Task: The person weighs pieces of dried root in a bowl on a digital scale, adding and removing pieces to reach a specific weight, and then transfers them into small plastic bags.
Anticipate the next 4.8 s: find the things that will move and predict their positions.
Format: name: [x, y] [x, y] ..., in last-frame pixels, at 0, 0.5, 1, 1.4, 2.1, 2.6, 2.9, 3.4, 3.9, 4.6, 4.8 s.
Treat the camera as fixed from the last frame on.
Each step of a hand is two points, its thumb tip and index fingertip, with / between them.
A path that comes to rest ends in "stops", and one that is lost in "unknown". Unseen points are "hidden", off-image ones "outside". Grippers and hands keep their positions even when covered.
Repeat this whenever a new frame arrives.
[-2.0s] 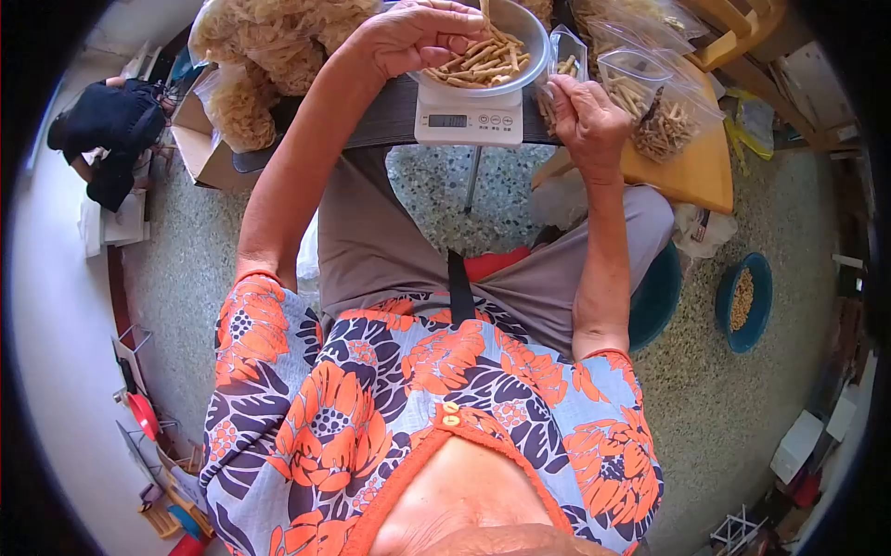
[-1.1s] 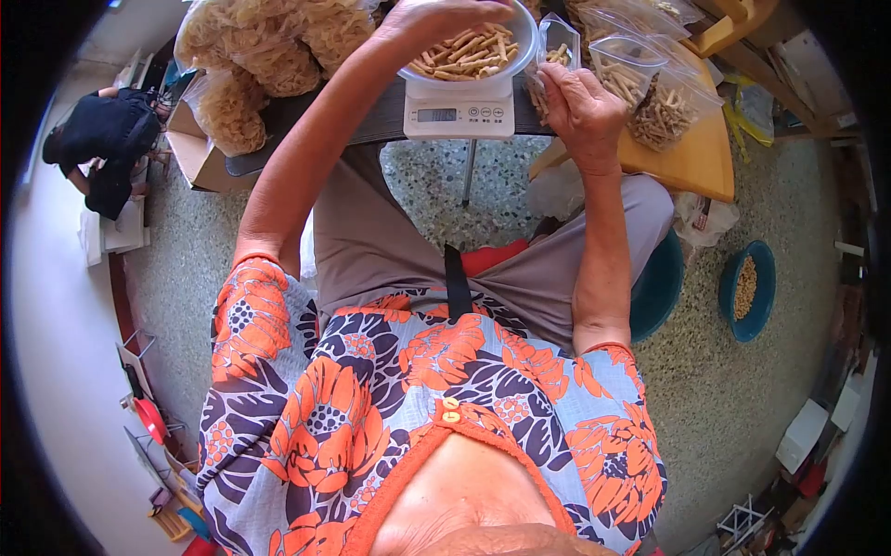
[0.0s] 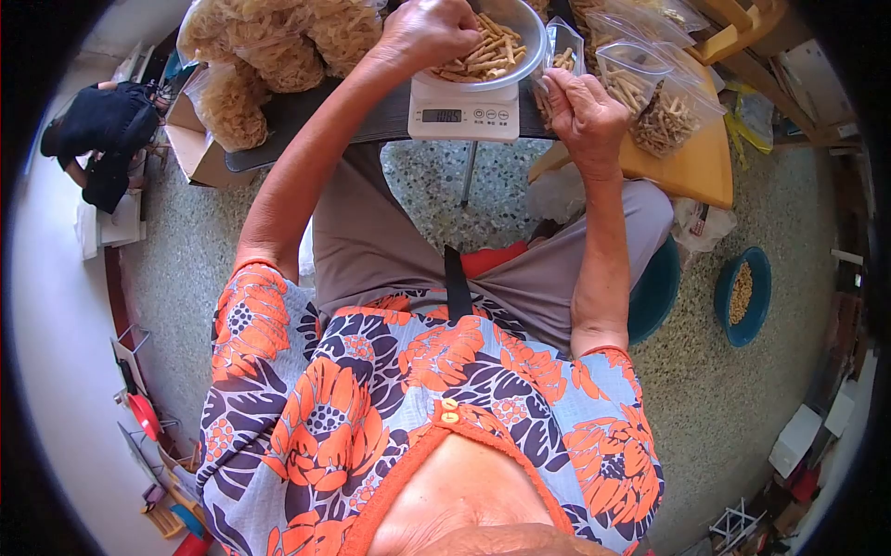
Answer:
dried root piece: hidden [496, 11] [552, 27] hidden hidden hidden hidden hidden hidden hidden hidden
dried root piece: hidden hidden hidden hidden hidden hidden [501, 10] [557, 21] hidden hidden hidden
left hand: [467, 38]/[454, 40] outside/[481, 3] [550, 20]/[542, 32] [496, 0]/[496, 3] [504, 44]/[513, 44] [501, 37]/[511, 35] [489, 7]/[496, 12] [554, 25]/[546, 27] outside [464, 44]/[464, 34] [458, 37]/[457, 32]

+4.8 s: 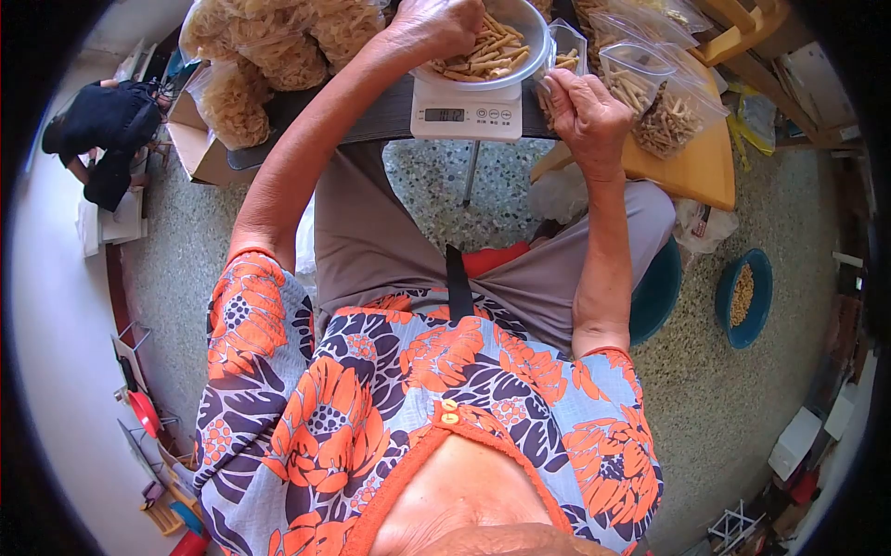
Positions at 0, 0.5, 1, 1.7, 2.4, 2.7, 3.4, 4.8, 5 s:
dried root piece: hidden hidden hidden hidden hidden [499, 28] [558, 47] hidden hidden
dried root piece: hidden hidden hidden hidden hidden hidden hidden [503, 15] [526, 28]
left hand: [462, 36]/[461, 32] [479, 25]/[474, 19] [534, 19]/[535, 19] [482, 49]/[481, 43] [478, 63]/[473, 61] [489, 23]/[491, 28] [554, 28]/[551, 29] [492, 1]/[499, 12] [516, 5]/[522, 16]

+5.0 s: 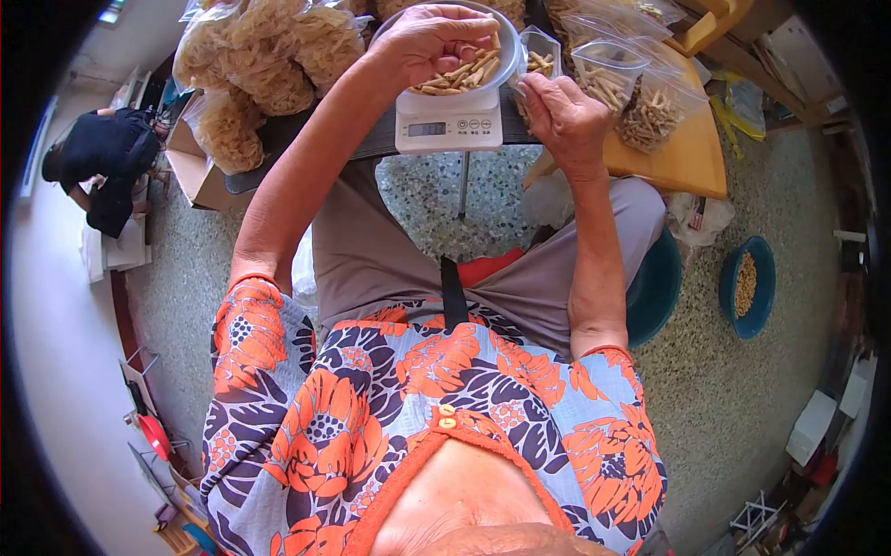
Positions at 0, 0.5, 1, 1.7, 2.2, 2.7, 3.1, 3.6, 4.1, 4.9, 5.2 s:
dried root piece: hidden hidden hidden [475, 40] [499, 39] hidden hidden hidden hidden hidden hidden
left hand: [484, 17]/[490, 26] [510, 24]/[511, 27] [472, 82]/[480, 74] [464, 26]/[471, 30] [488, 16]/[494, 27] [492, 16]/[492, 20] [441, 56]/[446, 52] [440, 48]/[436, 49] [439, 47]/[430, 48] [524, 35]/[514, 44] [515, 14]/[512, 21]

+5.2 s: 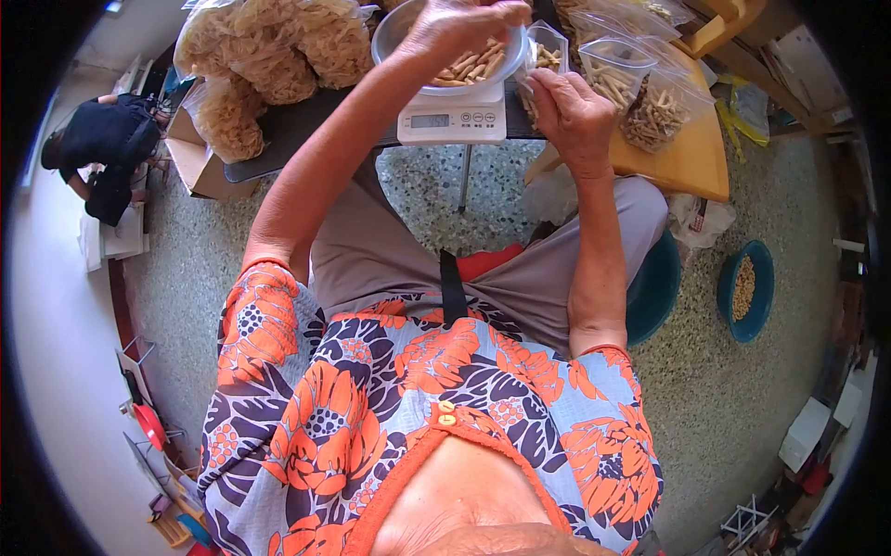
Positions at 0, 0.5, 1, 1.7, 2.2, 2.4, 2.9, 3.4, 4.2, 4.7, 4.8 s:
dried root piece: hidden hidden hidden [473, 13] [543, 44] hidden hidden hidden hidden hidden hidden
dried root piece: hidden hidden hidden hidden hidden hidden hidden hidden [469, 14] [531, 33] [538, 36]
left hand: [523, 8]/[520, 15] [449, 27]/[447, 22] [443, 24]/[437, 24] [459, 1]/[463, 10] [538, 31]/[528, 39] [520, 11]/[513, 16] [431, 29]/[432, 24] [449, 30]/[440, 25] [449, 13]/[457, 19] [524, 34]/[515, 46] [535, 32]/[524, 44]

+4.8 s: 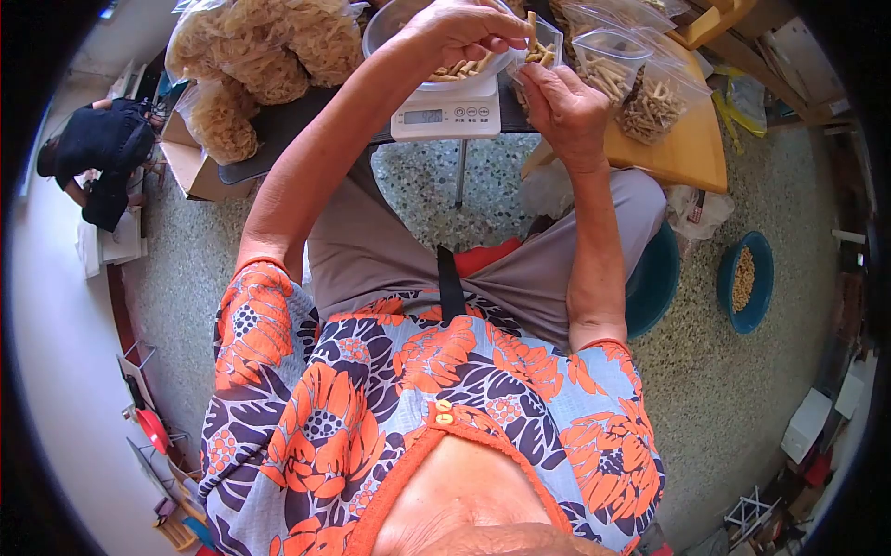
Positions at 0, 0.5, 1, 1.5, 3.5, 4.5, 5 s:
small clear zip bag of dried roots: [536, 61] [536, 63] [537, 78] [563, 84] hidden [578, 72] [576, 75]
left hand: [528, 25]/[517, 37] [526, 157]/[513, 144] [466, 226]/[462, 224] [482, 210]/[476, 204] unknown
right hand: [520, 75]/[524, 67] [535, 73]/[539, 66] [542, 86]/[548, 79] [560, 99]/[567, 95] unknown

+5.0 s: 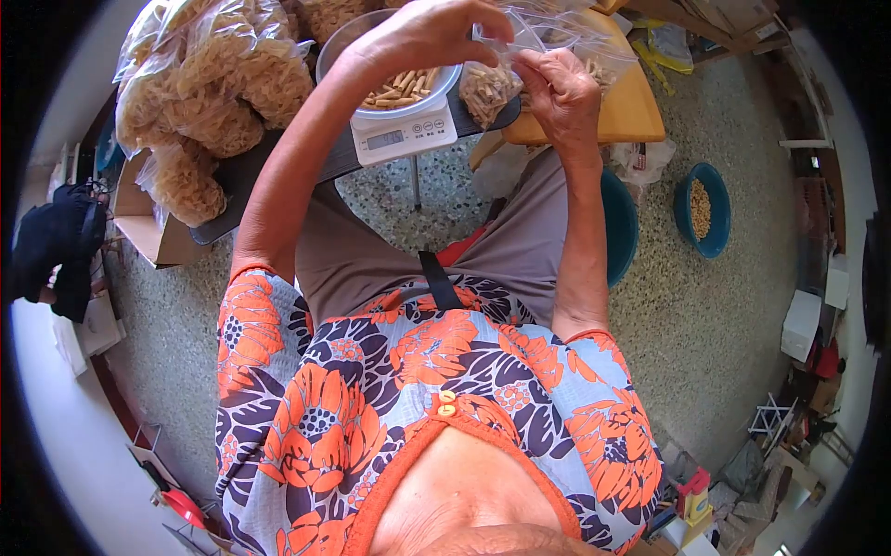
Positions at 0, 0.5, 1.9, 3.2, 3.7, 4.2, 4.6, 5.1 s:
left hand: [494, 48]/[499, 35] [491, 70]/[493, 65] [376, 98]/[373, 91] [456, 14]/[456, 13] [393, 63]/[393, 55] [406, 60]/[401, 61] [405, 17]/[409, 19] [461, 16]/[460, 14]
right hand: [513, 67]/[518, 55] [507, 71]/[506, 58] [504, 75]/[508, 65] [492, 83]/[495, 75] [491, 84]/[494, 74] [494, 83]/[495, 70] [492, 82]/[493, 71] [486, 86]/[487, 75]

